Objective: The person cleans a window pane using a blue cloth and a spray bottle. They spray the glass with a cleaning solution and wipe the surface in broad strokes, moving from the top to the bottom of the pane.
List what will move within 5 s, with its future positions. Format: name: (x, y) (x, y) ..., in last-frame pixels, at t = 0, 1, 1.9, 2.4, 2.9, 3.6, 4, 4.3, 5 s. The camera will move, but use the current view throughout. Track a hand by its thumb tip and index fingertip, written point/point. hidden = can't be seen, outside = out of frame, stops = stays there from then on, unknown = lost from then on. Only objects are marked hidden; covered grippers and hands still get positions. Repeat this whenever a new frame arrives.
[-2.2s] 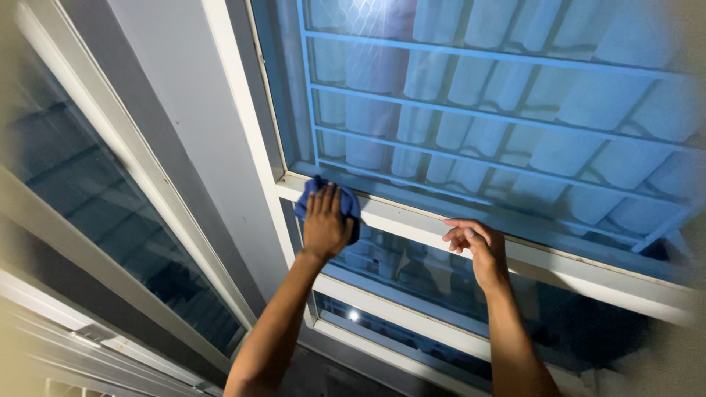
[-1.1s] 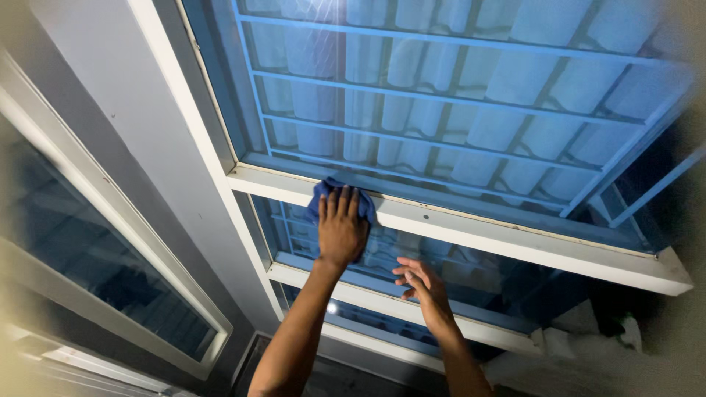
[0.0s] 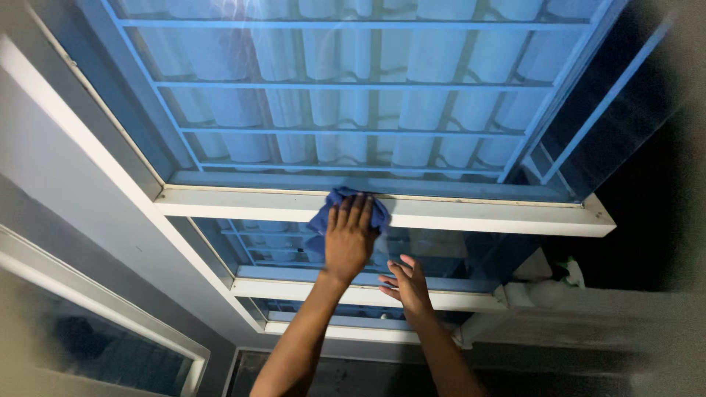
blue cloth: (349, 216) (414, 234) (478, 229) (488, 226) (532, 223) (492, 233) (571, 203) (527, 184) (555, 111)
left hand: (375, 230)/(369, 198) (426, 238)/(423, 209) (437, 217)/(441, 196) (379, 238)/(377, 217) (397, 239)/(391, 216) (393, 237)/(385, 215) (392, 234)/(384, 215) (387, 234)/(379, 217) (429, 233)/(426, 217)
right hand: (393, 263)/(402, 258) (453, 260)/(473, 254) (443, 235)/(456, 211) (453, 220)/(477, 206) (507, 215)/(522, 206) (479, 228)/(491, 214) (568, 203)/(576, 198) (501, 170)/(534, 146) (515, 122)/(537, 80)

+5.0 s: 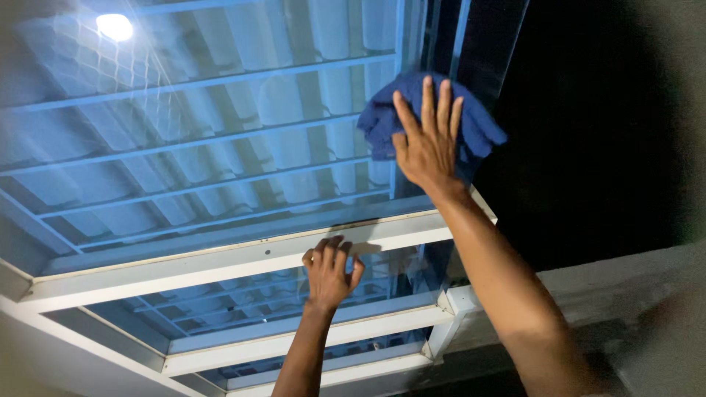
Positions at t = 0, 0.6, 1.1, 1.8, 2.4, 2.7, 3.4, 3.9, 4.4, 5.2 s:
blue cloth: (428, 119) (467, 77) (462, 47) (477, 41) (440, 38) (379, 70) (349, 60) (295, 68) (263, 75) (222, 44)
left hand: (354, 254)/(346, 240) (367, 231)/(357, 214) (364, 229)/(355, 214) (363, 230)/(355, 215) (362, 232)/(355, 216) (360, 233)/(353, 217) (299, 230)/(291, 217) (302, 232)/(294, 221) (302, 231)/(295, 220) (243, 230)/(231, 219)
right hand: (399, 134)/(403, 94) (424, 96)/(431, 46) (428, 60)/(437, 6) (435, 35)/outside (394, 42)/outside (342, 84)/(338, 32) (316, 87)/(298, 34) (260, 87)/(239, 34) (222, 91)/(202, 38) (196, 67)/(165, 10)

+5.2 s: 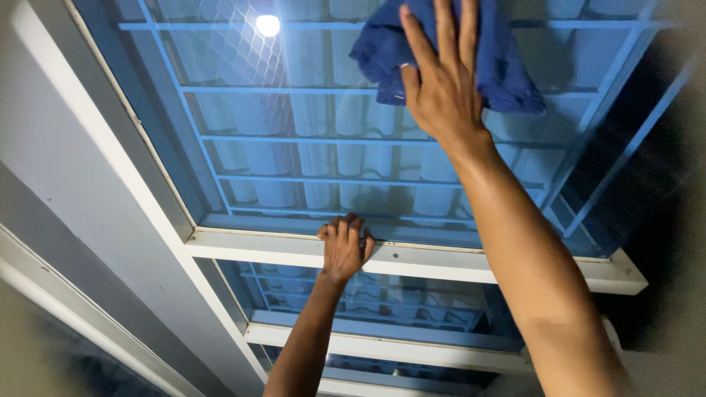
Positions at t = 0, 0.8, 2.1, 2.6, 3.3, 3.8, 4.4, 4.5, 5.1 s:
blue cloth: (445, 55) (403, 361) (328, 76) (325, 90) (262, 72) (231, 79) (252, 111) (269, 95) (368, 141)
left hand: (367, 232)/(361, 219) (368, 230)/(357, 214) (326, 231)/(318, 217) (331, 229)/(322, 215) (282, 222)/(266, 209) stops
right hand: (407, 73)/(408, 18) (313, 286)/(271, 267) (299, 85)/(280, 33) (287, 90)/(288, 39) (242, 97)/(215, 43) (212, 104)/(175, 58) (230, 131)/(196, 97) (246, 120)/(221, 79) (339, 155)/(339, 116)

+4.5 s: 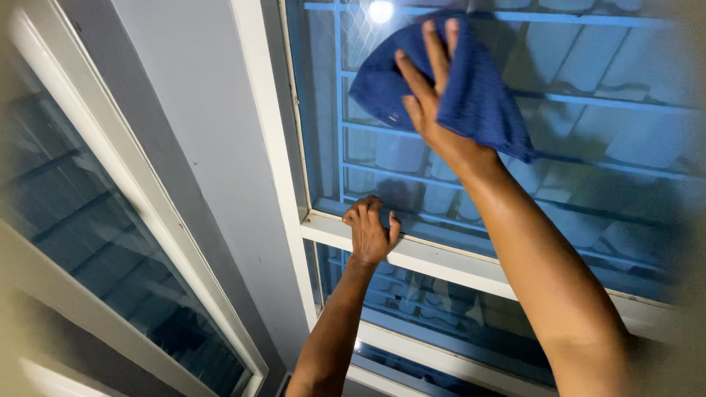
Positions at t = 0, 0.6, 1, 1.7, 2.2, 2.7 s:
blue cloth: (439, 86) (531, 152) (566, 214) (641, 244) (594, 294) outside
left hand: (392, 215)/(380, 201) (389, 218)/(379, 203) (391, 221)/(384, 207) (441, 247)/(438, 233) (452, 253)/(451, 239) (487, 267)/(489, 254)
right hand: (404, 109)/(396, 64) (486, 161)/(504, 119) (528, 212)/(530, 176) (599, 237)/(615, 201) (558, 297)/(540, 268) outside

